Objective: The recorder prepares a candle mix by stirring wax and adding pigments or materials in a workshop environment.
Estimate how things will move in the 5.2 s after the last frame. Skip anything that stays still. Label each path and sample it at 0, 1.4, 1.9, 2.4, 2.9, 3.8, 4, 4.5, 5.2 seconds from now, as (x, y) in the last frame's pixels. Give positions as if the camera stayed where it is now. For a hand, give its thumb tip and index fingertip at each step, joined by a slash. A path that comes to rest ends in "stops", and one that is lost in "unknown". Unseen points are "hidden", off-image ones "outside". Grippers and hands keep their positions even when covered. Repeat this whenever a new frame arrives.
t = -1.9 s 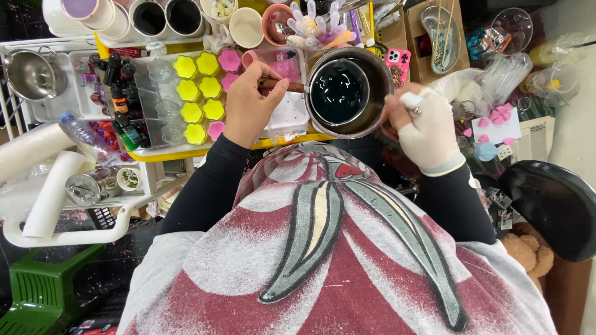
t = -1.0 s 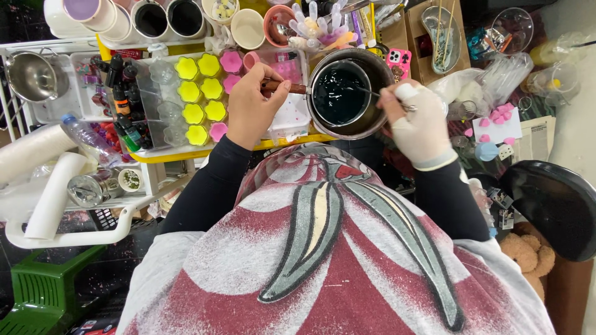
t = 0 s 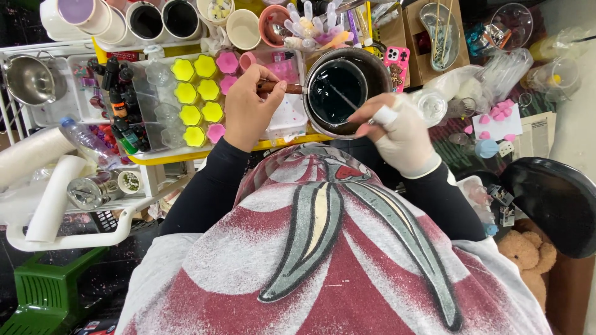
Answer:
thin metal stirring spatula: (355, 107) (353, 109) (353, 108) (357, 103) (367, 101) (375, 96) (371, 118) (368, 120) (369, 95)
right hand: (358, 129)/(360, 120) (357, 129)/(361, 123) (358, 126)/(359, 119) (361, 120)/(363, 115) (368, 119)/(372, 115) (384, 110)/(386, 106) (384, 126)/(384, 123) (373, 126)/(378, 127) (378, 109)/(380, 106)

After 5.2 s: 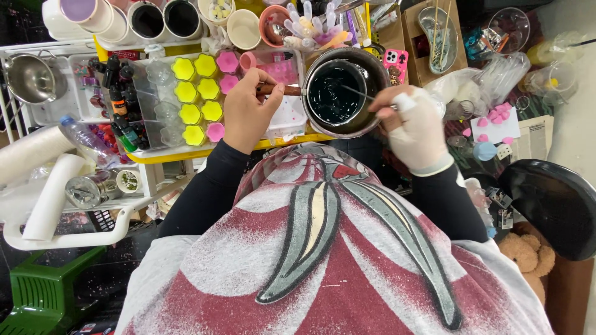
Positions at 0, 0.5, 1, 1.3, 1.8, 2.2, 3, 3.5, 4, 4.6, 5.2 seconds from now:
thin metal stirring spatula: (367, 97) (372, 96) (374, 95) (350, 112) (345, 109) (360, 117) (370, 95) (374, 98) (374, 104) (368, 119) (351, 107)
right hand: (376, 111)/(378, 108) (381, 108)/(383, 108) (382, 106)/(385, 107) (358, 123)/(362, 120) (355, 123)/(359, 119) (370, 123)/(373, 123) (377, 102)/(381, 106) (381, 101)/(385, 106) (379, 113)/(386, 112) (374, 126)/(380, 125) (361, 123)/(366, 119)

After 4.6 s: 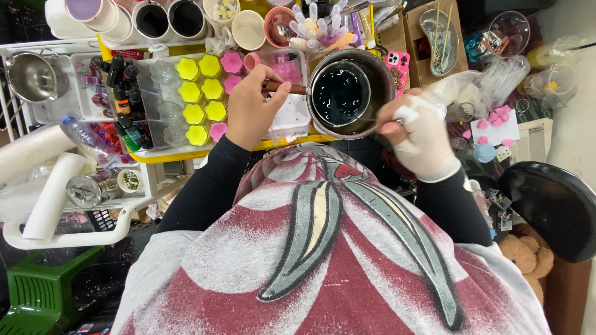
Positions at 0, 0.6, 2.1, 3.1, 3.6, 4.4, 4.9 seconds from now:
thin metal stirring spatula: (372, 119) (355, 107) (361, 99) (367, 97) (372, 98) (355, 105) (360, 100)
right hand: (378, 126)/(384, 125) (365, 123)/(369, 120) (364, 116)/(372, 115) (368, 113)/(373, 110) (369, 113)/(377, 111) (360, 121)/(361, 118) (365, 110)/(364, 111)

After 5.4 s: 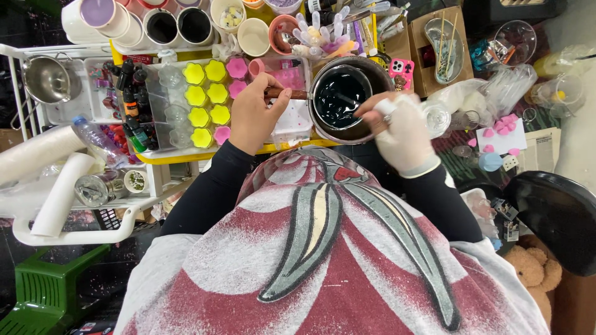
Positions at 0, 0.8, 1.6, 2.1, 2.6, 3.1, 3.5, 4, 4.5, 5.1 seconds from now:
thin metal stirring spatula: (360, 106) (355, 118) (382, 107) (378, 112) (374, 109) (370, 115) (382, 110) (384, 114) (378, 118) (358, 123)
right hand: (363, 113)/(365, 117) (367, 119)/(369, 128) (388, 94)/(392, 117) (380, 106)/(390, 124) (375, 106)/(385, 123) (372, 112)/(381, 128) (384, 102)/(390, 120) (387, 105)/(393, 124) (381, 112)/(390, 127) (357, 125)/(367, 130)

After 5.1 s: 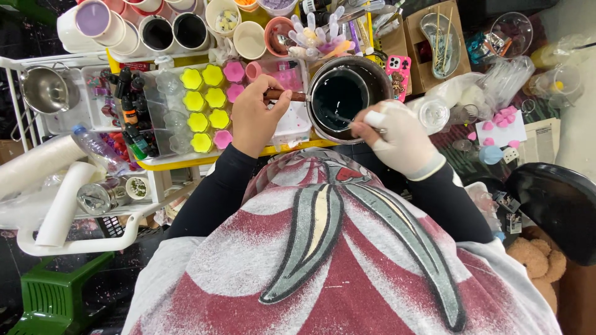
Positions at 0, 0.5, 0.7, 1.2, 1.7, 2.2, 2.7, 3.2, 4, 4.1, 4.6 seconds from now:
thin metal stirring spatula: (355, 122) (353, 115) (377, 105) (375, 105) (379, 112) (383, 108) (383, 97) (384, 85) (392, 84) (386, 90) (378, 83)
right hand: (355, 124)/(364, 129) (355, 120)/(361, 123) (378, 104)/(389, 116) (377, 99)/(381, 119) (381, 100)/(387, 129) (394, 99)/(391, 117) (410, 101)/(399, 103) (407, 71)/(396, 80) (421, 84)/(413, 89) (412, 92)/(404, 95) (399, 66)/(391, 73)

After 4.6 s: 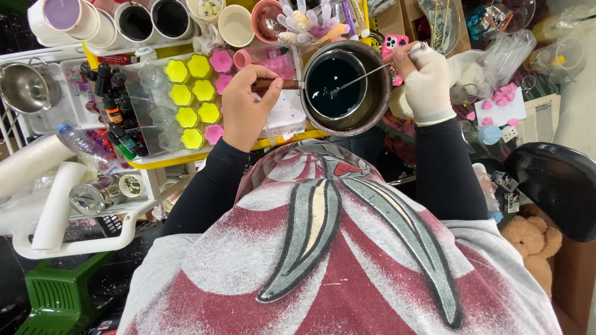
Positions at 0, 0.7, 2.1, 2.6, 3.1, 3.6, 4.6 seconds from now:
thin metal stirring spatula: (376, 70) (385, 67) (373, 71) (364, 92) (360, 98) (353, 108) (355, 108)
left hand: (278, 82)/(273, 78) (278, 82)/(272, 77) (276, 77)/(270, 73) (277, 74)/(257, 48) (275, 71)/(259, 50) (274, 71)/(252, 46) (256, 88)/(222, 65)
right hand: (397, 51)/(389, 59) (437, 43)/(421, 54) (388, 68)/(397, 63) (376, 95)/(389, 88) (375, 107)/(385, 102) (361, 127)/(368, 114) (389, 123)/(396, 91)

